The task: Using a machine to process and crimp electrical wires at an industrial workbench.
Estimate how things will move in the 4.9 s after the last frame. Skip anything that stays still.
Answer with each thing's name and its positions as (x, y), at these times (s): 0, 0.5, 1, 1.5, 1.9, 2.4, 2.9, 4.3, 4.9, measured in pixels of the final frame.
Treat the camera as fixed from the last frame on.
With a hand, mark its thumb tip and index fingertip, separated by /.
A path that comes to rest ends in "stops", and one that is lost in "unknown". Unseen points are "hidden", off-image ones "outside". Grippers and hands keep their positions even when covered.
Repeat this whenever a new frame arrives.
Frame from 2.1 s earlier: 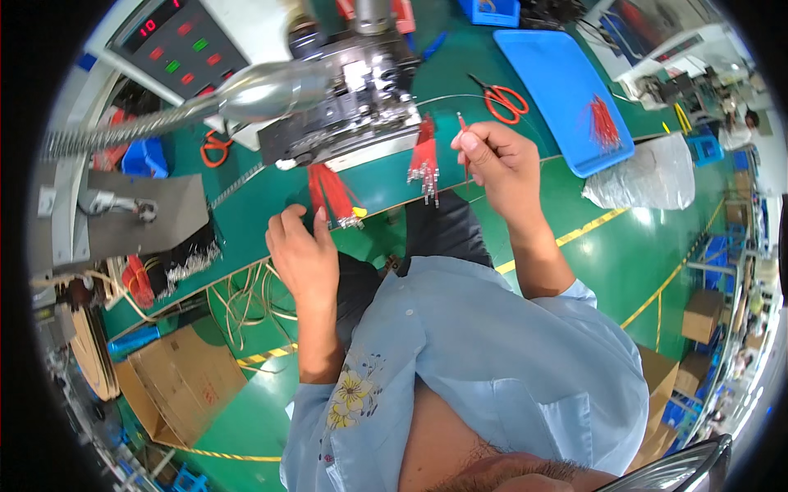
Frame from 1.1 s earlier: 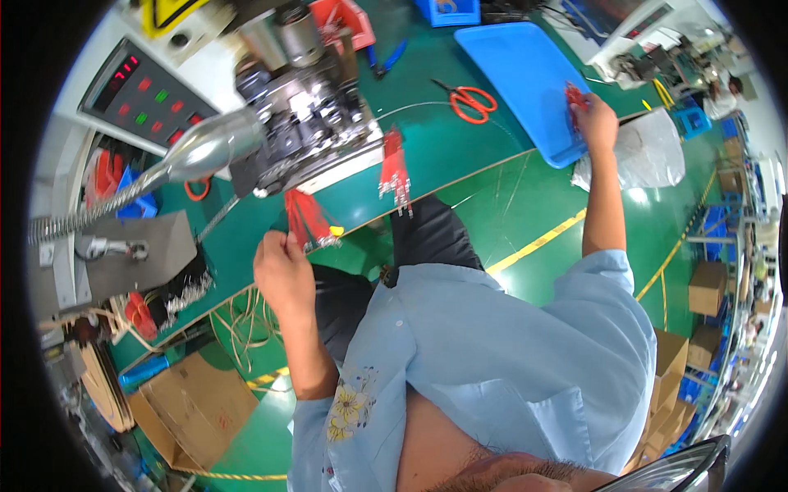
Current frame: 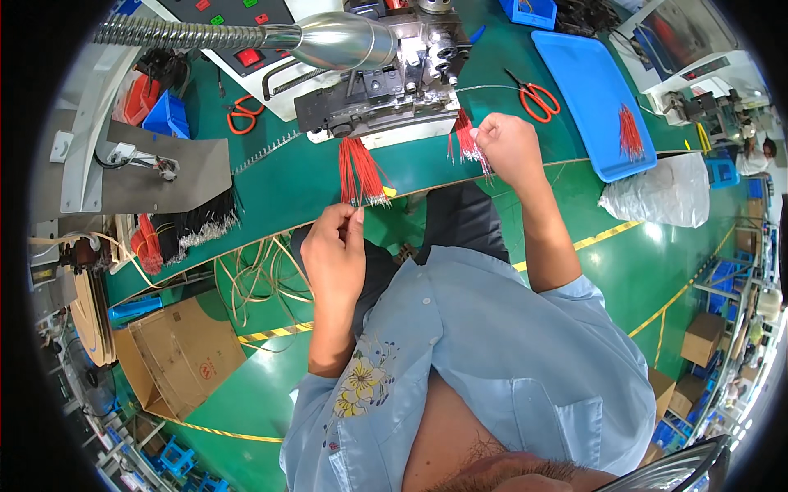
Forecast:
red wire: hidden (415, 180) (428, 177) (436, 184) (437, 200) (436, 226) (442, 220) (442, 132) (443, 133)
red wire: (481, 150) (488, 133) (450, 176) (440, 184) (439, 200) (440, 225) (443, 220) (445, 131) (446, 132)
left hand: (359, 212)/(352, 215) (408, 216)/(406, 218) (422, 212)/(421, 218) (428, 218)/(424, 218) (427, 215)/(424, 212) (431, 199)/(431, 194) (431, 211)/(436, 203) (419, 180)/(436, 189) (419, 183)/(437, 193)
right hand: (475, 133)/(485, 139) (491, 129)/(490, 132) (453, 166)/(446, 176) (445, 169)/(436, 177) (438, 181)/(433, 188) (434, 210)/(433, 214) (447, 227)/(449, 230) (440, 108)/(443, 116) (437, 107)/(442, 117)

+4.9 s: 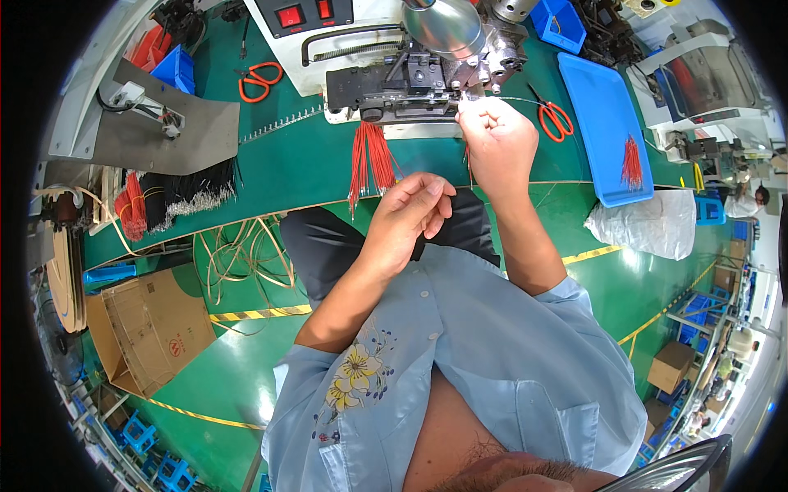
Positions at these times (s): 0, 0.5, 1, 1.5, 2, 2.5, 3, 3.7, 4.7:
red wire: (467, 135) (468, 133) (505, 146) (629, 154) hidden hidden hidden hidden hidden
red wire: (469, 135) (470, 133) (507, 146) (630, 154) hidden hidden hidden hidden hidden
red wire: hidden hidden hidden hidden hidden hidden (413, 187) (450, 186) (453, 211)
red wire: hidden hidden hidden hidden (502, 150) (513, 145) (519, 142) (470, 176) (457, 212)
left hand: (437, 181)/(451, 194) (438, 183)/(452, 197) (381, 173)/(378, 169) (358, 169)/(343, 168) (349, 170)/(340, 179) (349, 185)/(342, 197) (410, 209)/(413, 217) (444, 211)/(438, 214) (444, 205)/(440, 196)
right hand: (465, 109)/(468, 120) (466, 109)/(467, 123) (503, 138)/(504, 140) (632, 141)/(637, 143) (519, 159)/(524, 157) (513, 144)/(520, 144) (519, 141)/(526, 141) (468, 175)/(462, 182) (458, 193)/(453, 197)

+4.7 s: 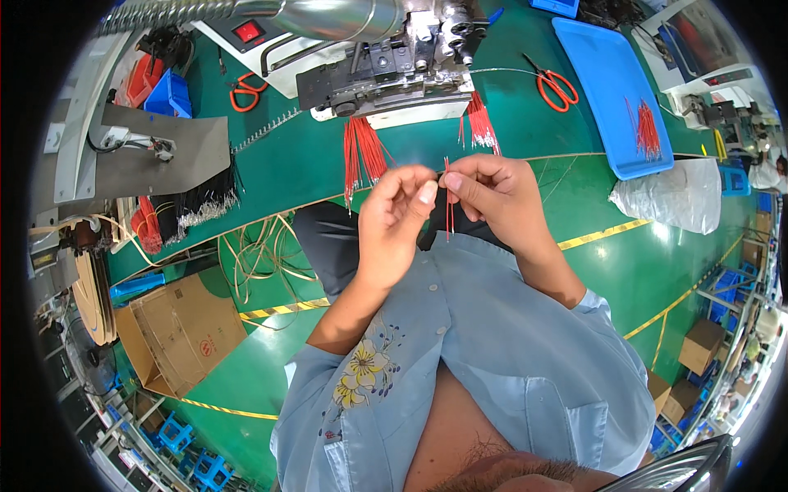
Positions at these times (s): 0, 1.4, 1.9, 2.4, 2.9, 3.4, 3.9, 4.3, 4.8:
red wire: (447, 197) (452, 133) (457, 220) (469, 245) (457, 120) (455, 119) (454, 118) (463, 117) (623, 103)
red wire: (451, 197) (455, 133) (459, 222) (471, 248) (457, 120) (457, 119) (456, 119) (465, 117) (625, 104)
left hand: (436, 191)/(433, 182) (425, 168)/(440, 170) (430, 183)/(436, 176) (438, 205)/(444, 200) (417, 170)/(436, 169) (421, 172)/(444, 178) (424, 175)/(447, 178) (413, 185)/(422, 180) (352, 167)/(332, 160)
right hand: (450, 177)/(446, 182) (448, 106)/(447, 117) (444, 194)/(446, 199) (455, 220)/(459, 226) (454, 98)/(454, 102) (450, 91)/(451, 94) (450, 89)/(451, 96) (457, 98)/(459, 104) (619, 104)/(626, 104)

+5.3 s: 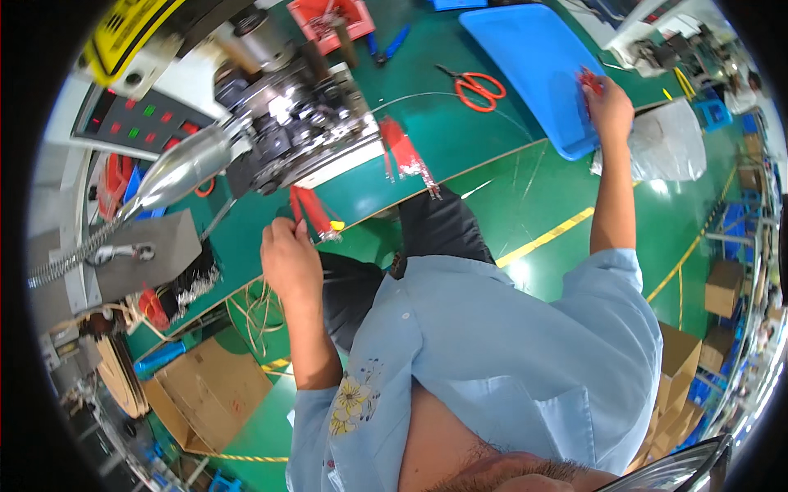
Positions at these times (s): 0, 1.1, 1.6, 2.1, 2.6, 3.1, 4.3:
red wire: hidden hidden (304, 228) (340, 217) (351, 232) (366, 256) (381, 195)
red wire: hidden (424, 155) (394, 192) (346, 221) (355, 231) (368, 256) (383, 194)
left hand: (300, 224)/(292, 231) (297, 222)/(291, 230) (306, 246)/(305, 251) (339, 247)/(343, 252) (350, 246)/(353, 243) (348, 225)/(351, 220) (324, 218)/(351, 205)
right hand: (586, 87)/(597, 81) (414, 145)/(427, 146) (396, 185)/(395, 185) (345, 209)/(344, 213) (349, 220)/(349, 220) (362, 236)/(360, 233) (360, 174)/(368, 181)

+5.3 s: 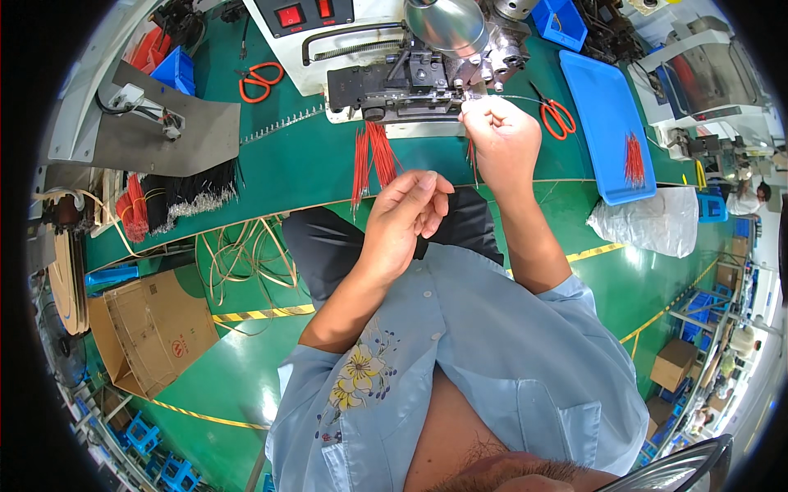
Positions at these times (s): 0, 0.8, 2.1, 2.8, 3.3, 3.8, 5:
red wire: (470, 138) (539, 146) hidden hidden hidden hidden hidden
red wire: (473, 138) (540, 146) hidden hidden hidden hidden hidden
red wire: hidden hidden hidden (406, 166) (440, 161) (459, 178) (451, 223)
red wire: hidden hidden (490, 157) (455, 176) (443, 161) (461, 179) (453, 224)
left hand: (426, 175)/(448, 190) (361, 169)/(343, 161) (344, 174)/(336, 168) (401, 200)/(407, 201) (435, 184)/(441, 183) (449, 203)/(451, 206) (444, 180)/(450, 179)
right hand: (471, 111)/(468, 118) (539, 135)/(535, 136) (488, 135)/(498, 147) (465, 205)/(461, 210) (441, 204)/(439, 205) (461, 173)/(456, 177) (447, 203)/(445, 208)

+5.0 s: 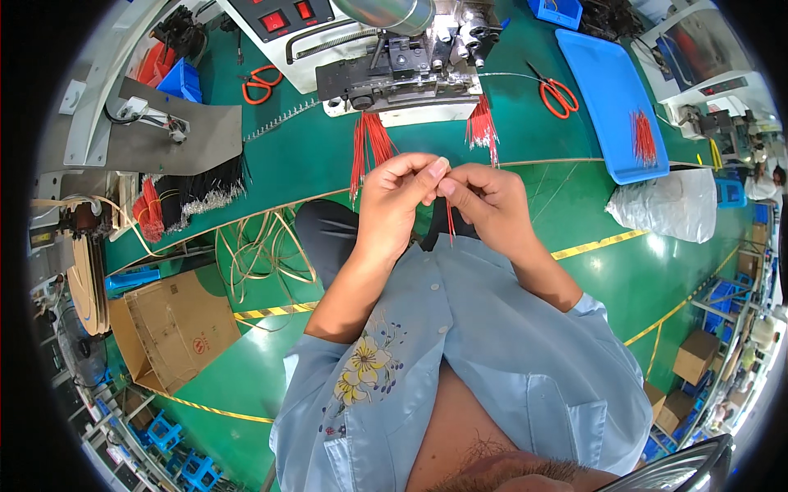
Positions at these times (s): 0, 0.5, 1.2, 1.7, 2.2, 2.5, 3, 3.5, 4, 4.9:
red wire: (448, 207) (457, 143) (457, 171) (468, 224) (467, 127) (465, 124) (465, 123) (475, 120) (630, 119) hidden
red wire: (451, 207) (460, 143) (460, 171) (470, 224) (470, 127) (467, 123) (467, 123) (477, 120) (631, 119) hidden
left hand: (437, 163)/(445, 163) (421, 155)/(440, 163) (424, 143)/(436, 143) (437, 179)/(444, 175) (409, 158)/(433, 162) (410, 159)/(434, 170) (416, 160)/(439, 174) (407, 163)/(411, 164) (363, 158)/(351, 159) (354, 155)/(343, 164)
right hand: (443, 187)/(443, 192) (456, 107)/(452, 123) (447, 142)/(449, 155) (450, 194)/(452, 201) (462, 99)/(461, 102) (462, 95)/(462, 99) (461, 93)/(459, 98) (470, 98)/(467, 107) (626, 115)/(631, 120) (641, 140)/(664, 133)

